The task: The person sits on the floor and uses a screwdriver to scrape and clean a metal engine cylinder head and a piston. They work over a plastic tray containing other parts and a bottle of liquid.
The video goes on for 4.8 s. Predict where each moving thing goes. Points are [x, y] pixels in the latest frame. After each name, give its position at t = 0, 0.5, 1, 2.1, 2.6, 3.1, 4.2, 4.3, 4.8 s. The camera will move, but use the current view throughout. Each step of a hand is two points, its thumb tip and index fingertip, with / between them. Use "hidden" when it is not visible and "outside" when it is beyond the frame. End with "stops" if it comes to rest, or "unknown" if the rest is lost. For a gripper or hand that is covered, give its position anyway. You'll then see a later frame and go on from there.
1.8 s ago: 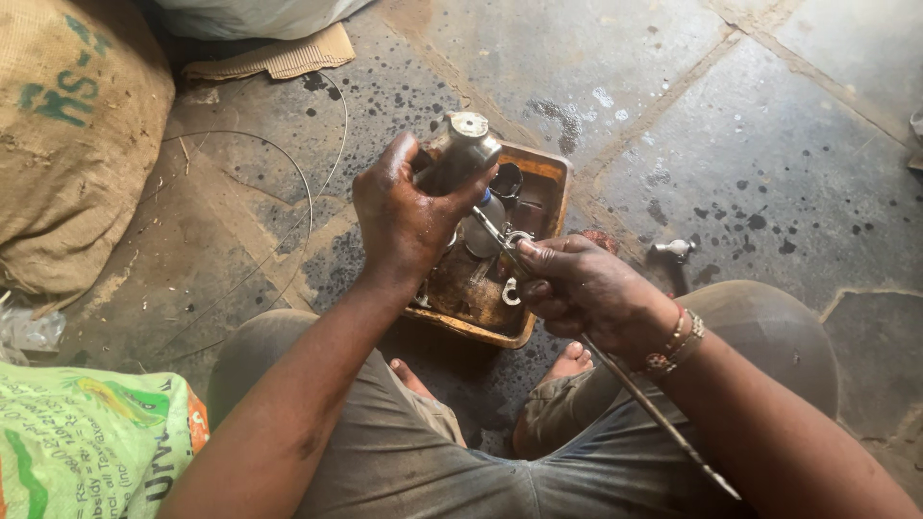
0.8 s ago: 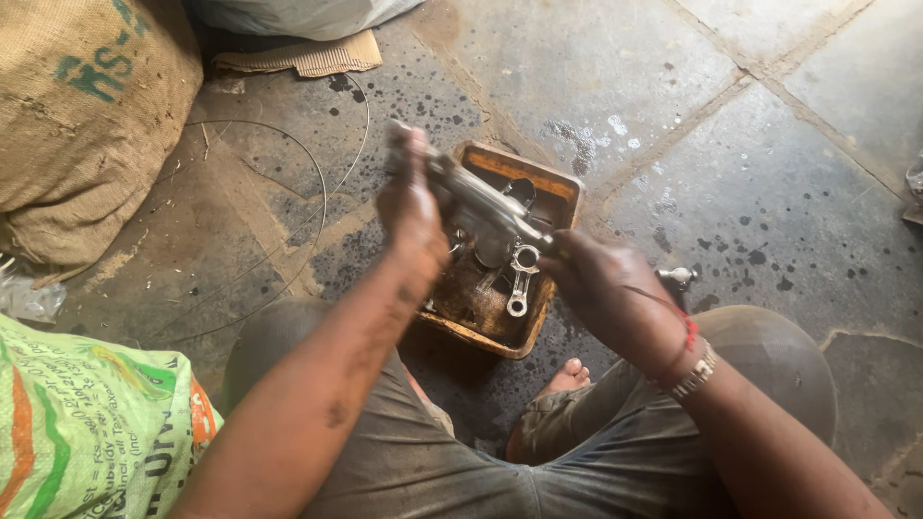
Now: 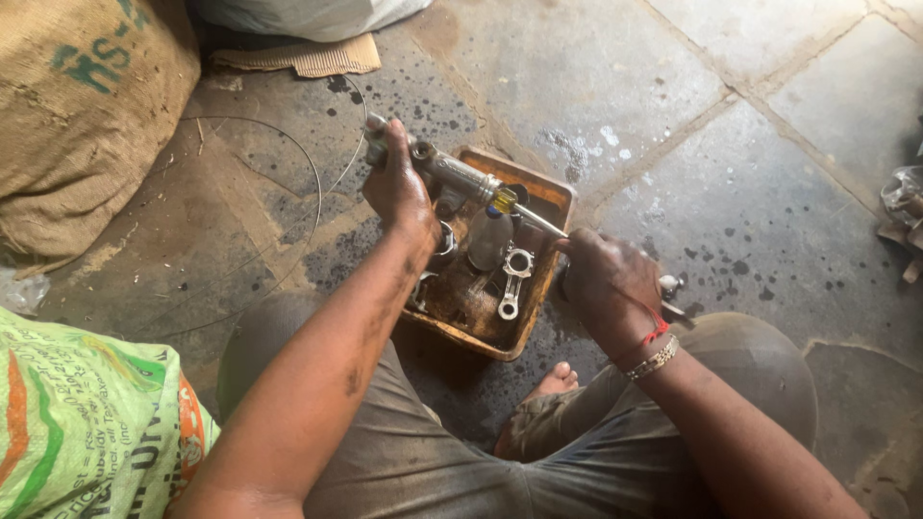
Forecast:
metal cylinder housing with mounting lugs: [436, 163] [430, 149] [465, 145] [523, 238] [515, 229] [600, 173] [635, 184] [618, 186] [620, 144]
long screwdriver with yellow handle: [548, 228] [516, 272] [521, 255] hidden hidden hidden [507, 310] [488, 305] [488, 288]
large metal piston: [420, 293] [420, 293] [420, 293] [420, 293] [420, 293] [420, 293] [420, 293] [420, 293] [432, 254]
left hand: [397, 129]/[409, 143] [383, 105]/[425, 109] [454, 106]/[448, 115] [491, 243]/[510, 220] [489, 264]/[510, 209] [549, 220]/[530, 196] [492, 291]/[486, 290] [471, 269]/[463, 268] [418, 274]/[408, 262]
right hand: [570, 251]/[565, 253] [533, 269]/[539, 302] [530, 253]/[525, 277] [507, 260]/[516, 234] [516, 226]/[522, 214] [640, 166]/[648, 141] [659, 193]/[656, 189] [644, 194]/[639, 187] [672, 144]/[653, 157]

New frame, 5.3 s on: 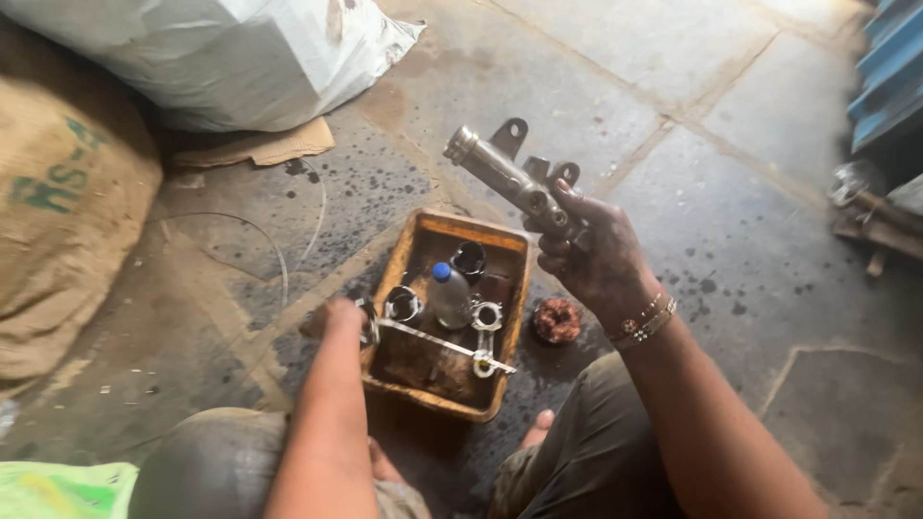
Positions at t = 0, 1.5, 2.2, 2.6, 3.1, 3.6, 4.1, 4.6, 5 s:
metal cylinder housing with mounting lugs: [519, 185] [520, 217] [480, 256] [481, 246] [469, 262] [483, 281] [463, 261] [477, 259] [484, 251]
large metal piston: [363, 323] [107, 239] [195, 291] [194, 286] [232, 301] [224, 308] [221, 291] [178, 290] [128, 300]
left hand: [364, 310]/[344, 314] [277, 174]/[332, 154] [356, 199]/[402, 190] [363, 207]/[391, 189] [387, 203]/[415, 208] [375, 201]/[420, 224] [363, 225]/[422, 198] [329, 216]/[403, 185] [299, 227]/[364, 172]
right hand: [561, 189]/[538, 196] [565, 222]/[539, 212] [517, 257]/[515, 238] [518, 254]/[506, 237] [508, 262]/[507, 251] [517, 288]/[516, 266] [497, 285]/[490, 259] [504, 280]/[514, 273] [517, 257]/[523, 232]

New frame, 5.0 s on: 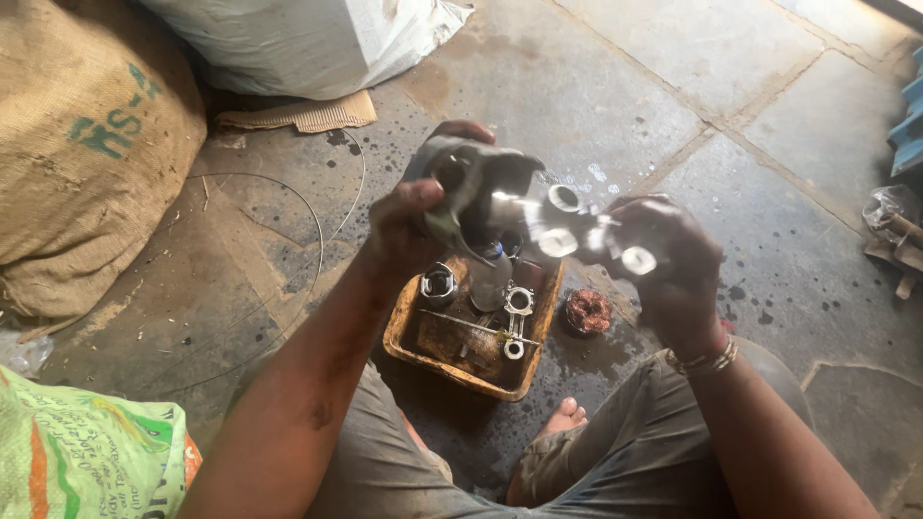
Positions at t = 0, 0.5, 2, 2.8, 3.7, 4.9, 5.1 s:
metal cylinder housing with mounting lugs: [574, 231] [590, 219] [561, 217] [553, 225] [616, 202] [451, 324] [462, 337]
large metal piston: [473, 195] [464, 169] [465, 149] [462, 156] [402, 153] [402, 143] [420, 137]
left hand: [430, 183]/[483, 140] [492, 233]/[469, 122] [495, 197]/[476, 129] [492, 193]/[468, 129] [368, 158]/[423, 121] [337, 106]/[424, 100] [353, 105]/[435, 97]
right hand: [606, 239]/[617, 215] [626, 236]/[629, 207] [589, 244]/[601, 228] [576, 256]/[592, 221] [677, 214]/[636, 208] [455, 305]/[454, 321] [480, 332]/[482, 317]

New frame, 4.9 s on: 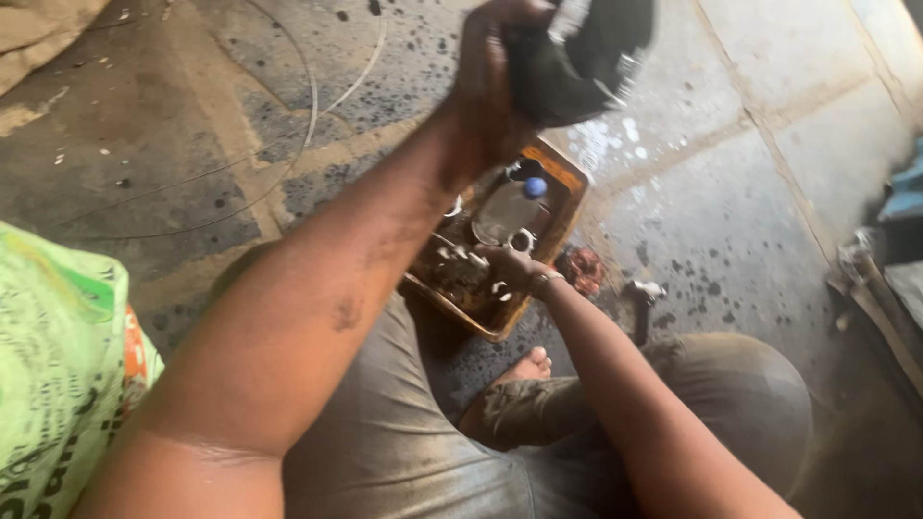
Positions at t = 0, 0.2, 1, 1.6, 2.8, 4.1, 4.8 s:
metal cylinder housing with mounting lugs: [473, 268] [475, 283] [502, 290] stops
long screwdriver with yellow handle: [464, 252] [464, 252] [557, 274] [581, 282] hidden hidden [491, 245]
large metal piston: [580, 58] [604, 57] [560, 78] [544, 76] hidden [594, 29] [616, 50]
metal connecting rod: [518, 251] [518, 251] [518, 251] [518, 251] hidden [576, 219] [596, 162]
left hand: outside/[627, 9] outside/[637, 9] [534, 49]/[576, 17] [574, 73]/[565, 51] [599, 132]/[606, 117] outside/[605, 0] [629, 48]/[623, 3]
right hand: [479, 249]/[469, 264] [491, 282]/[495, 267] [615, 265]/[627, 276] [630, 288]/[654, 290] [518, 293]/[519, 289] [561, 235]/[569, 191] [579, 190]/[587, 179]

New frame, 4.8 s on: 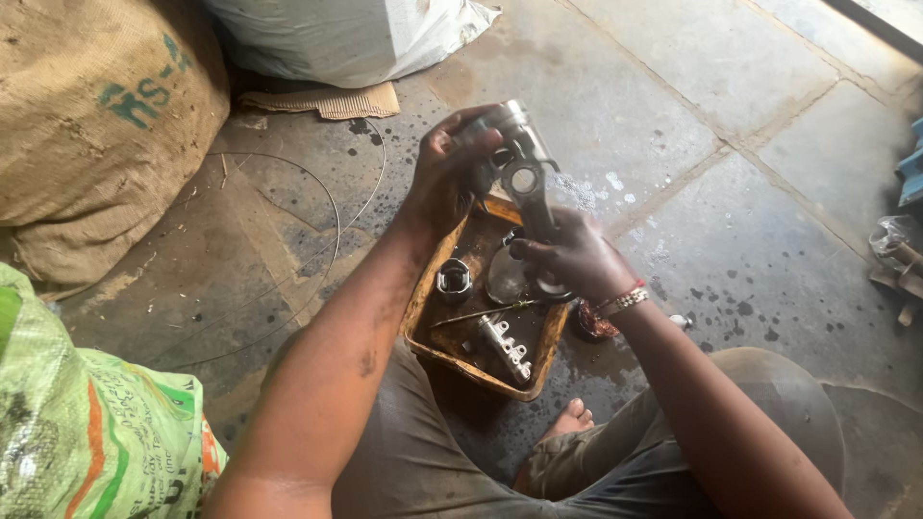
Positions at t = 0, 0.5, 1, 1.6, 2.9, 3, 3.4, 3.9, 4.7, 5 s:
long screwdriver with yellow handle: [487, 311] [487, 311] [487, 311] [487, 311] [487, 311] [487, 311] [487, 311] [509, 311] [624, 271] [592, 262]
large metal piston: [500, 141] [530, 166] [538, 160] [533, 163] [498, 145] [493, 138] [476, 121] [473, 114] [478, 143] [483, 130]
metal connecting rod: [537, 219] [545, 235] [548, 230] [545, 224] [497, 207] [483, 198] [455, 170] [462, 166] [481, 200] [481, 190]
left hand: [499, 142]/[503, 106] [535, 184]/[538, 124] [531, 172]/[514, 124] [536, 178]/[522, 112] [515, 162]/[505, 115] [511, 153]/[499, 101] [496, 140]/[478, 89] [483, 130]/[479, 76] [493, 175]/[484, 104] [508, 172]/[485, 92]
right hand: [515, 247]/[523, 237] [520, 242]/[529, 222] [529, 232]/[531, 216] [524, 231]/[529, 220] [547, 261]/[554, 266] [547, 287]/[556, 288] [532, 302]/[524, 281] [525, 311]/[534, 309] [669, 316]/[673, 329] [626, 309]/[646, 332]

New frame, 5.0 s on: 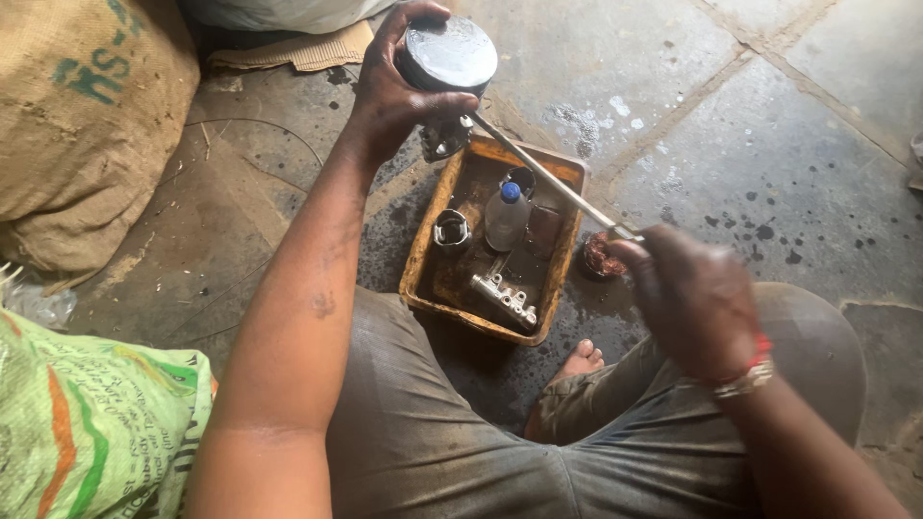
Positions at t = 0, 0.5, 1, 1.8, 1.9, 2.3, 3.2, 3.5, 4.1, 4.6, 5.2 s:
long screwdriver with yellow handle: [577, 202] [564, 201] [562, 192] [547, 185] [550, 188] [570, 176] [555, 197] [549, 196] [529, 100] [490, 57] [495, 6]
large metal piston: [447, 65] [519, 93] [539, 102] [480, 63] [475, 61] [442, 34] [500, 70] [499, 80] [591, 130] [566, 26] outside
metal connecting rod: [447, 133] hidden hidden hidden hidden hidden hidden hidden [535, 203] [530, 159] [524, 130]
left hand: [479, 110]/[445, 18] [546, 144]/[532, 45] [561, 165]/[553, 42] [515, 126]/outside [514, 127]/outside [492, 97]/outside [527, 145]/[503, 2] [532, 159]/[498, 1] [546, 164]/[544, 82] [565, 123]/[560, 15] [563, 83]/[558, 39]
right hand: [618, 250]/[642, 272] [564, 230]/[560, 238] [583, 230]/[586, 255] [583, 231]/[590, 258] [585, 230]/[592, 255] [610, 222]/[610, 247] [575, 241]/[585, 272] [572, 240]/[577, 268] [620, 180]/[613, 180] [610, 81]/[660, 62] [607, 46]/[649, 16]

